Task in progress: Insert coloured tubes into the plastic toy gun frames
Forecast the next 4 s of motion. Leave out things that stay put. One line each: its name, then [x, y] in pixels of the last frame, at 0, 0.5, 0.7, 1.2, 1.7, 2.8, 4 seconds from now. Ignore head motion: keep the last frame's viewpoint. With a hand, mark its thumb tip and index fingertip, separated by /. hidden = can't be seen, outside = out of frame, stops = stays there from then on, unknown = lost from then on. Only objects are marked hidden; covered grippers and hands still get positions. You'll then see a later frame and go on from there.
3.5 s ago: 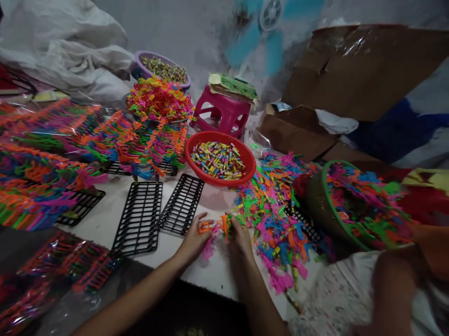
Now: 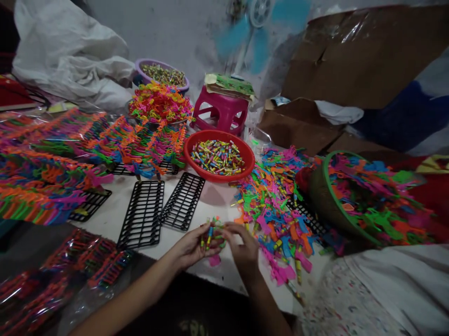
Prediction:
pink toy gun frame: [215, 259] [215, 259] [215, 259] [215, 259] [215, 259] [205, 245] [216, 228]
green toy gun frame: [211, 232] [211, 232] [211, 232] [229, 215] [217, 223] hidden hidden
handful of coloured tubes: [208, 239] [196, 245] [194, 241] [190, 233] [194, 233] [194, 230] [202, 236]
left hand: [212, 223]/[216, 224] [214, 239]/[215, 239] [206, 230]/[207, 232] [207, 234]/[202, 228] [211, 234]/[208, 229] [206, 233]/[201, 229] [216, 239]/[212, 238]
right hand: [226, 232]/[226, 228] [224, 218]/[223, 218] [207, 247]/[203, 241] [222, 221]/[224, 232] [219, 229]/[219, 238] [212, 238]/[220, 237] [223, 228]/[224, 233]

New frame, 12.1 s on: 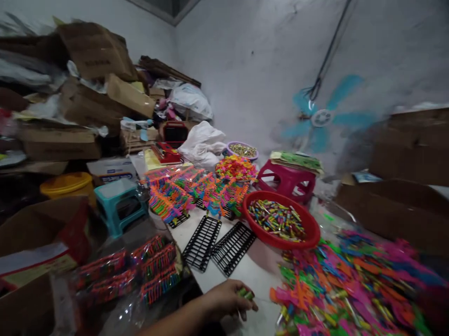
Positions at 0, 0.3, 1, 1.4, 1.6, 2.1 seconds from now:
blue toy gun frame: hidden [277, 272] [278, 269] [267, 266] [268, 274] [254, 291]
handful of coloured tubes: [245, 294] [238, 286] [234, 270] [244, 262] [244, 264] hidden
left hand: [254, 310]/[253, 298] [250, 290]/[248, 289] [243, 272]/[242, 269] [259, 267]/[252, 269] [259, 271]/[254, 269] [259, 292]/[253, 298]

